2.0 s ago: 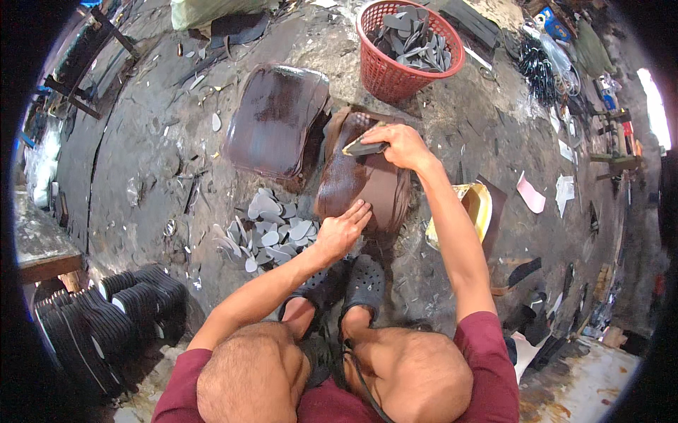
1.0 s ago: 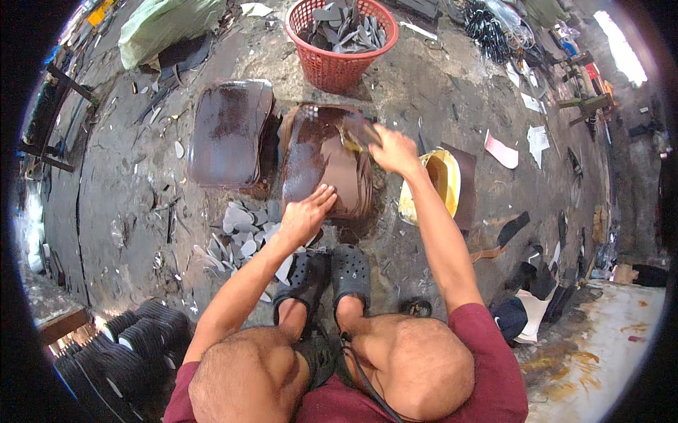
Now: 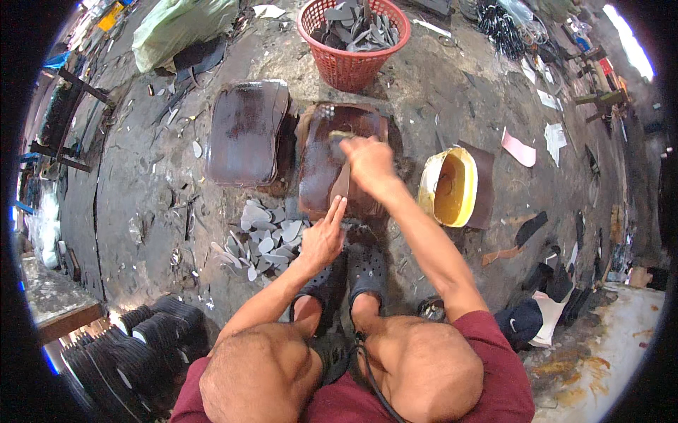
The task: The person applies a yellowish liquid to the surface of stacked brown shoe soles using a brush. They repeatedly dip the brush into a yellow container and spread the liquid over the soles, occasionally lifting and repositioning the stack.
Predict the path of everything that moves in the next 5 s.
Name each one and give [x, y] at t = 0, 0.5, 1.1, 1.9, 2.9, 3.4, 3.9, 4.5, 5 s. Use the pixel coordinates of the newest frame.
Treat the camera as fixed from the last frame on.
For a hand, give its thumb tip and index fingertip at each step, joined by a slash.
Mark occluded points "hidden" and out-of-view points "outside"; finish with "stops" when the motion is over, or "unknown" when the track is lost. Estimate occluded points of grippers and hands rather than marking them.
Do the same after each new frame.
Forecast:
dark flat glue spreader: [343, 140] [331, 156] [334, 233] [432, 168] [461, 181] [478, 225] [437, 109] [323, 99] [330, 113]
brown sole sheet: [339, 161] [339, 161] [339, 161] [267, 126] [241, 136] stops
left hand: [339, 235]/[342, 200] [305, 227]/[294, 208] [307, 228]/[301, 210] [243, 160]/[222, 144] [315, 216]/[321, 195] [324, 216]/[330, 200] [326, 219]/[334, 201] [331, 225]/[341, 203] [333, 220]/[343, 196]
right hand: [356, 157]/[347, 144] [346, 161]/[332, 152] [351, 240]/[339, 227] [429, 181]/[438, 169] [464, 183]/[474, 169] [487, 226]/[490, 206] [443, 113]/[451, 94] [330, 111]/[331, 98] [341, 118]/[335, 107]

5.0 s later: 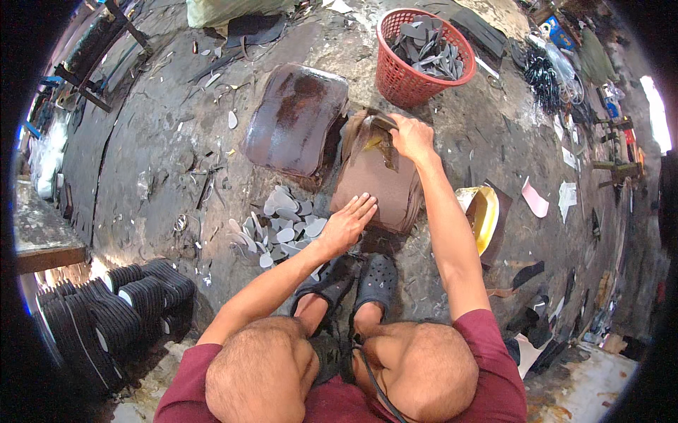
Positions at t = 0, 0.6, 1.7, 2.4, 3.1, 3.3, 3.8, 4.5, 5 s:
dark flat glue spreader: [382, 124] [358, 147] [374, 135] [402, 169] [391, 155] [396, 146] [393, 157] [381, 157] [359, 175]
left hand: [358, 226]/[374, 205] [360, 224]/[376, 203] [365, 230]/[377, 217] [368, 225]/[378, 210] [359, 231]/[371, 216] [357, 230]/[370, 215] [363, 220]/[380, 202] [330, 200]/[325, 182] [319, 200]/[321, 186]
right hand: [392, 132]/[389, 119] [370, 162]/[366, 153] [395, 135]/[378, 130] [413, 176]/[408, 162] [411, 162]/[398, 148] [408, 160]/[396, 145] [405, 166]/[399, 154] [388, 181]/[384, 163] [373, 183]/[359, 175]

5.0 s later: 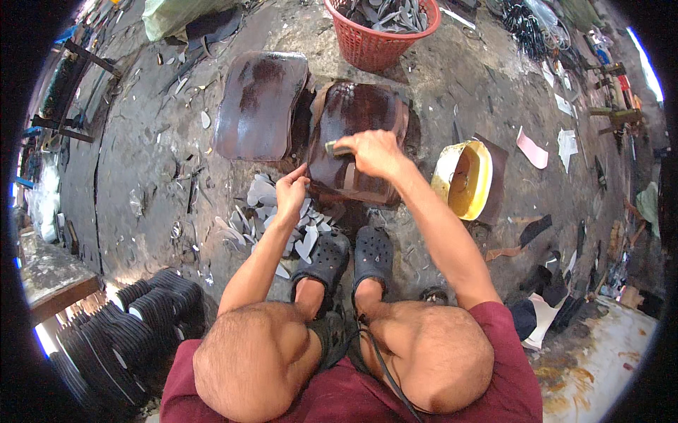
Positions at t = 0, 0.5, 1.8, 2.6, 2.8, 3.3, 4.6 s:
dark flat glue spreader: [339, 147] [349, 194] [446, 145] [357, 92] [358, 111] [359, 88] [333, 171]
brown sole sheet: [355, 139] [355, 139] [265, 87] [259, 104] stops
left hand: [305, 179]/[306, 165] [310, 176]/[309, 162] [236, 122]/[221, 112] [343, 200]/[355, 183] [338, 203]/[350, 185] [346, 202]/[358, 183] [359, 251]/[373, 240]
right hand: [356, 153]/[339, 147] [357, 207]/[340, 197] [447, 150]/[454, 163] [366, 106]/[363, 93] [358, 128]/[350, 120] [374, 100]/[363, 87] [351, 181]/[344, 164]

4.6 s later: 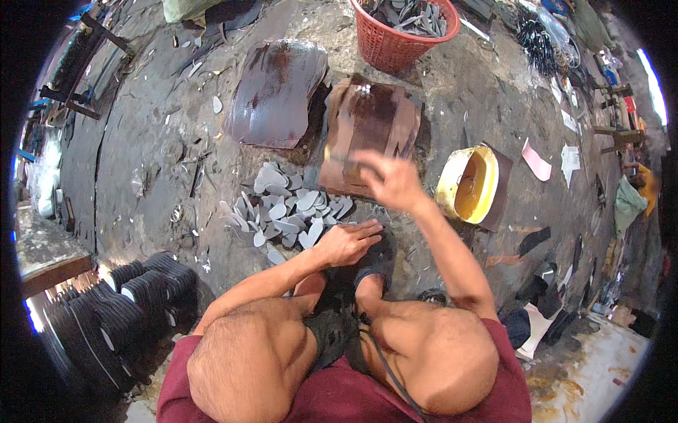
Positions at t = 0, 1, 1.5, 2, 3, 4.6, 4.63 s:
dark flat glue spreader: [346, 164] [392, 102] [381, 124] [451, 118] [483, 184] [370, 80] [353, 85]
narrow brown sole sheet: [367, 135] [367, 135] [367, 135] [350, 96] [289, 91] stops
left hand: [363, 247]/[379, 237] [353, 189]/[358, 178] [352, 193]/[360, 180] [328, 83]/[328, 74] [354, 170]/[348, 194] [354, 209]/[369, 183] [352, 209]/[368, 183]
right hand: [363, 176]/[358, 158] [402, 117]/[397, 101] [398, 133]/[384, 121] [449, 125]/[453, 122] [482, 183]/[493, 176] [377, 90]/[375, 78] [371, 95]/[365, 85]

